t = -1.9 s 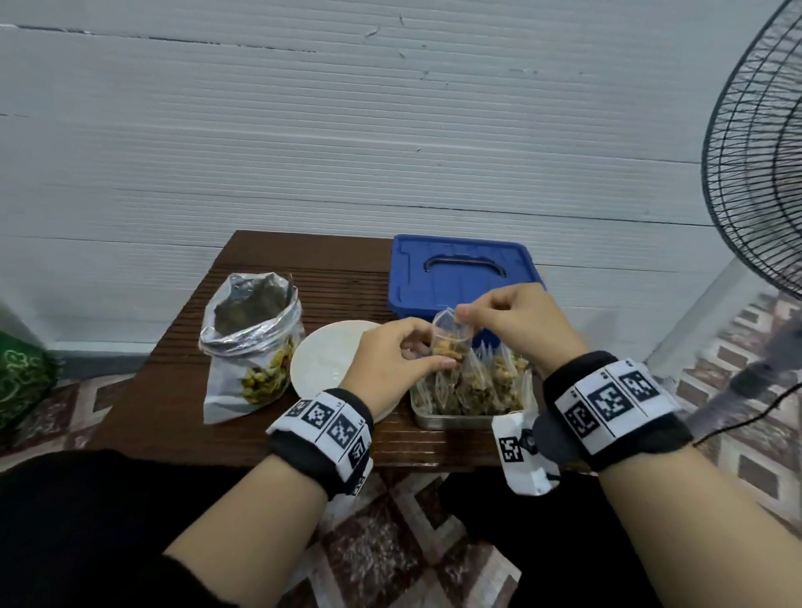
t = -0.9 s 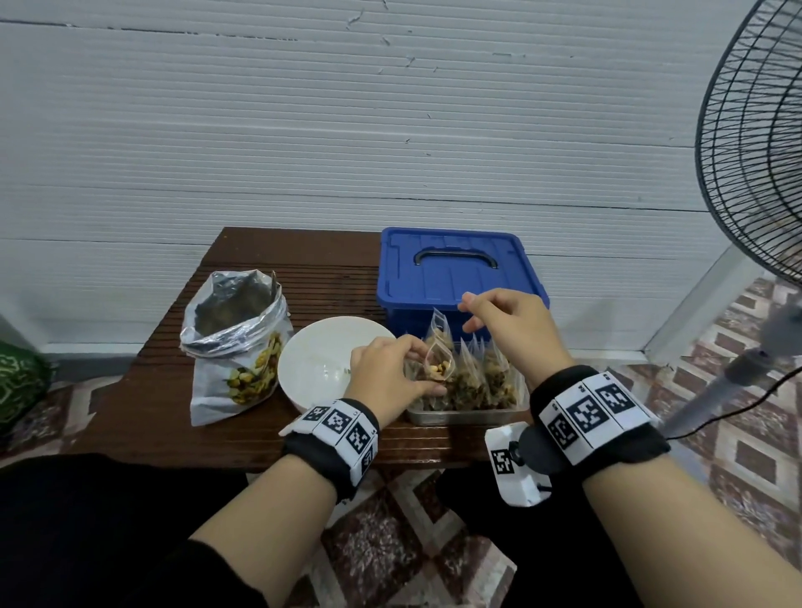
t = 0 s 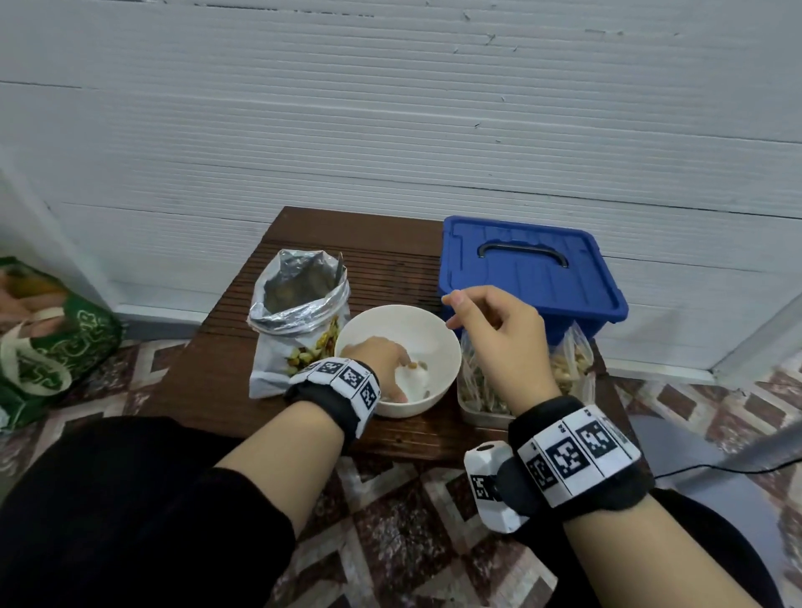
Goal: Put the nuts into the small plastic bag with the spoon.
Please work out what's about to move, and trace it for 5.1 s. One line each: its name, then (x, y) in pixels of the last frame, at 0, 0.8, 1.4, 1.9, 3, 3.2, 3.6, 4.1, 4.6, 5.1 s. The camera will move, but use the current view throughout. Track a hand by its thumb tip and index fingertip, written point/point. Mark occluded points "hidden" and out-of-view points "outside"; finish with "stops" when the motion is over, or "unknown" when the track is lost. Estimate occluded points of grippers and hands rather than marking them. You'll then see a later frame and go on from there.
small clear plastic bag: hidden (420, 328) (408, 329) (407, 314) (411, 319) (411, 317) (320, 227) (248, 260) (264, 278) (259, 275)
metal spoon: (340, 266) (340, 266) (340, 266) (340, 266) (340, 266) (340, 266) (332, 276) (323, 289) (314, 302) (330, 290)
left hand: (403, 401)/(407, 362) (425, 355)/(415, 317) (410, 356)/(406, 304) (428, 342)/(420, 282) (437, 341)/(426, 297) (431, 336)/(420, 294) (346, 236)/(331, 189) (275, 269)/(258, 241) (291, 291)/(280, 256) (290, 287)/(279, 251)
right hand: (457, 296)/(446, 304) (424, 328)/(432, 306) (422, 326)/(427, 328) (417, 310)/(424, 323) (442, 304)/(441, 318) (440, 297)/(439, 310) (408, 255)/(401, 269) (317, 255)/(324, 257) (317, 294)/(324, 298) (351, 248)/(354, 267)

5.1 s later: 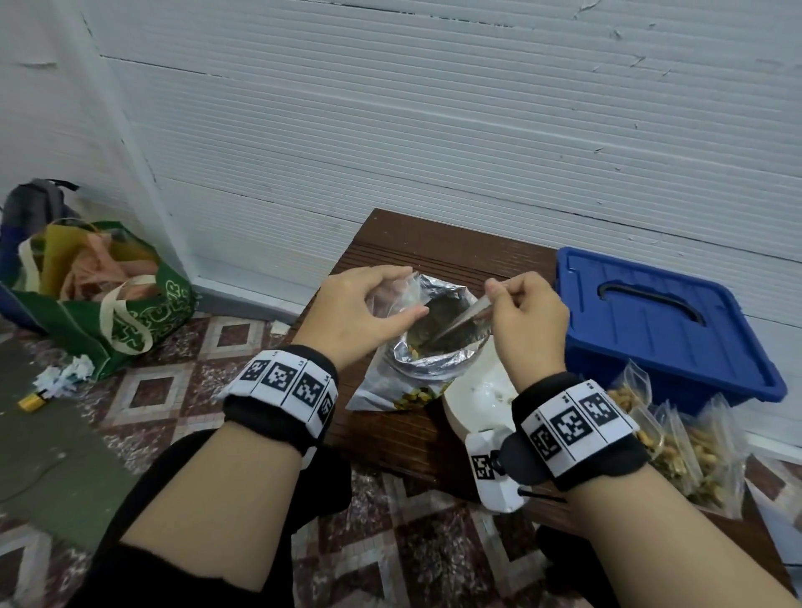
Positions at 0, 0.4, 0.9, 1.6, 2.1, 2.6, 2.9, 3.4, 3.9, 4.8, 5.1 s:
small clear plastic bag: (392, 296) (385, 289) (394, 296) (410, 285) (382, 282) (391, 299) (384, 281) (382, 278) (404, 283) (384, 301) (386, 302)
metal spoon: (459, 321) (483, 297) (497, 267) (467, 247) (471, 275) (442, 314) (459, 304) (497, 265) (468, 245) (451, 297) (446, 312)
left hand: (425, 314)/(413, 273) (417, 307)/(407, 264) (423, 317)/(412, 273) (444, 297)/(434, 273) (407, 278)/(401, 274) (417, 285)/(411, 286) (412, 282)/(403, 279) (408, 294)/(398, 267) (434, 298)/(423, 273) (410, 286)/(400, 288) (413, 287)/(402, 289)
right hand: (489, 280)/(494, 303) (553, 249)/(545, 269) (572, 215)/(577, 235) (525, 190)/(533, 206) (511, 220)/(522, 242) (444, 288)/(452, 305) (512, 254)/(509, 274) (582, 219)/(587, 239) (528, 181)/(536, 200) (428, 310)/(445, 324) (451, 282)/(460, 302)

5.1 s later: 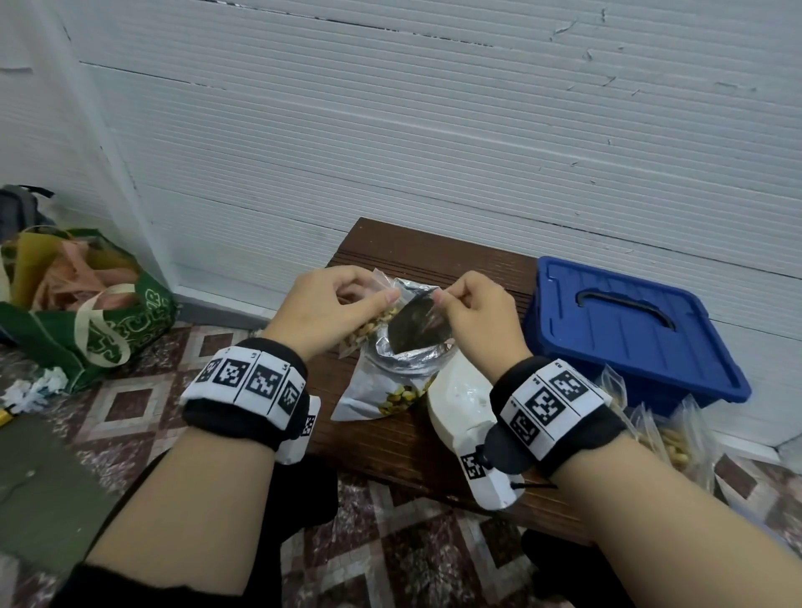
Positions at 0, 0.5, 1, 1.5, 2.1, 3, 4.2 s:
small clear plastic bag: (371, 311) (362, 292) (373, 291) (396, 293) (368, 278) (413, 272) (684, 393)
metal spoon: (430, 320) (458, 301) (474, 267) (457, 262) (491, 230) hidden hidden
left hand: (398, 295)/(386, 298) (388, 290)/(384, 289) (406, 306)/(393, 284) (427, 313)/(412, 275) (383, 262)/(377, 259) (423, 253)/(423, 230) (674, 393)/(657, 375)
right hand: (434, 291)/(444, 310) (522, 252)/(526, 271) (555, 211)/(557, 230) (518, 200)/(523, 219) (577, 175)/(580, 198) (478, 246)/(464, 278) (779, 354)/(727, 383)

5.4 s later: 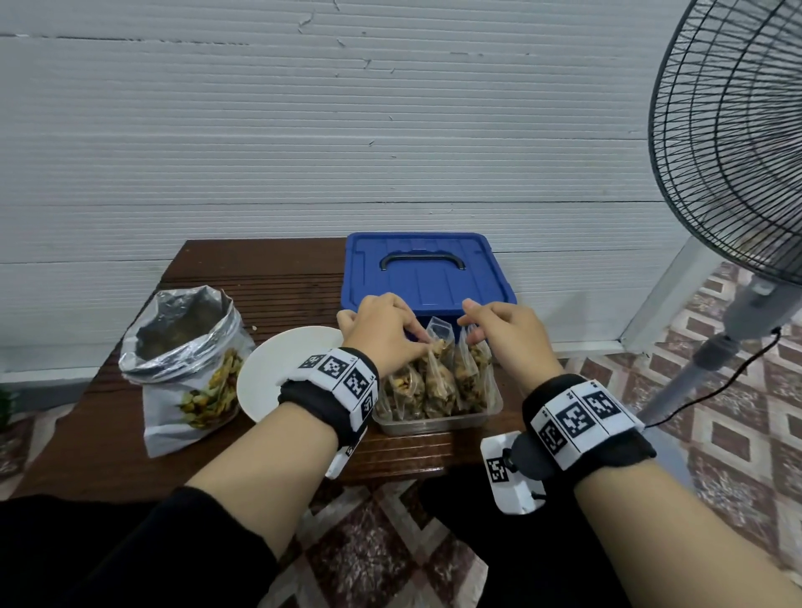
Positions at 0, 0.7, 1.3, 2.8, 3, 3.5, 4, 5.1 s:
small clear plastic bag: hidden hidden hidden (284, 315) (263, 311) (180, 291) (88, 297) (145, 338)
left hand: (441, 342)/(429, 344) (342, 312)/(350, 307) (329, 414)/(310, 376) (274, 334)/(285, 276) (267, 331)/(262, 278) (214, 316)/(197, 259) (134, 309)/(108, 261) (182, 362)/(176, 312)
right hand: (469, 298)/(462, 332) (460, 295)/(450, 318) (386, 298)/(378, 318) (290, 320)/(293, 296) (274, 307)/(273, 293) (213, 267)/(222, 281) (201, 279)/(221, 263) (225, 305)/(227, 325)

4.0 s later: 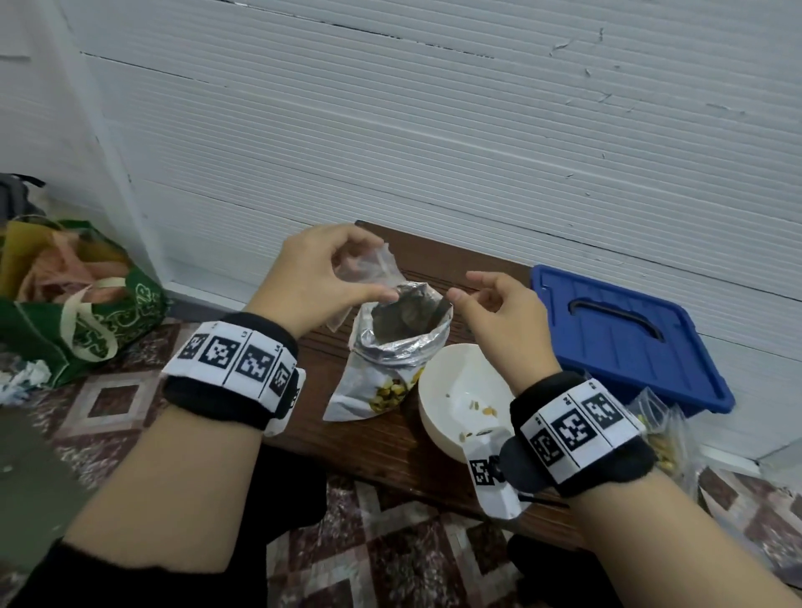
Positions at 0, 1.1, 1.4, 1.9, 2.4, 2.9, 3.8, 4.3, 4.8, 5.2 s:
small clear plastic bag: (366, 276) (391, 325) (380, 307) (370, 300) (391, 303) (392, 281) (370, 305) (371, 305) (356, 298) (362, 301)
metal spoon: hidden (434, 346) (453, 323) (472, 286) (459, 282) (441, 254) (435, 299) (432, 321) (448, 312) (470, 277)
left hand: (400, 299)/(387, 248) (419, 360)/(419, 309) (407, 340)/(402, 288) (395, 331)/(385, 283) (414, 333)/(403, 290) (422, 301)/(414, 279) (399, 324)/(397, 292) (400, 330)/(396, 291) (387, 309)/(381, 272) (394, 318)/(389, 277)
right hand: (452, 287)/(462, 274) (456, 315)/(457, 336) (515, 291)/(502, 311) (543, 254)/(534, 269) (523, 242)/(520, 258) (489, 222)/(484, 235) (414, 315)/(424, 328) (462, 285)/(461, 304) (515, 274)/(501, 290) (543, 240)/(526, 263)

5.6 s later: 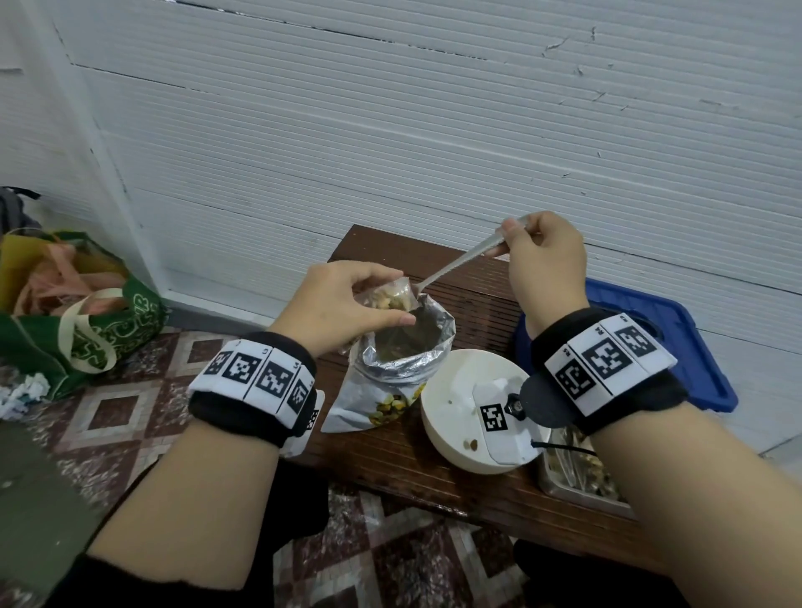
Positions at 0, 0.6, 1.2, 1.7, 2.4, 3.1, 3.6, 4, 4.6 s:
small clear plastic bag: (386, 298) (342, 291) (357, 320) (359, 319) (349, 315) (376, 305) (396, 298) (393, 290) (388, 268)
metal spoon: (447, 268) (465, 250) (443, 295) (427, 326) (453, 312) (453, 275) (453, 269) (448, 260) (441, 215)
left hand: (416, 323)/(406, 279) (371, 276)/(364, 266) (390, 329)/(385, 296) (391, 331)/(385, 296) (383, 320)/(378, 286) (408, 328)/(400, 283) (422, 322)/(411, 277) (422, 312)/(410, 267) (419, 269)/(401, 245)
right hand: (509, 219)/(502, 234) (540, 206)/(535, 221) (411, 329)/(422, 343) (448, 293)/(451, 317) (520, 271)/(511, 290) (520, 229)/(518, 246) (515, 222)/(509, 236) (509, 212)/(501, 228) (491, 160)/(484, 173)

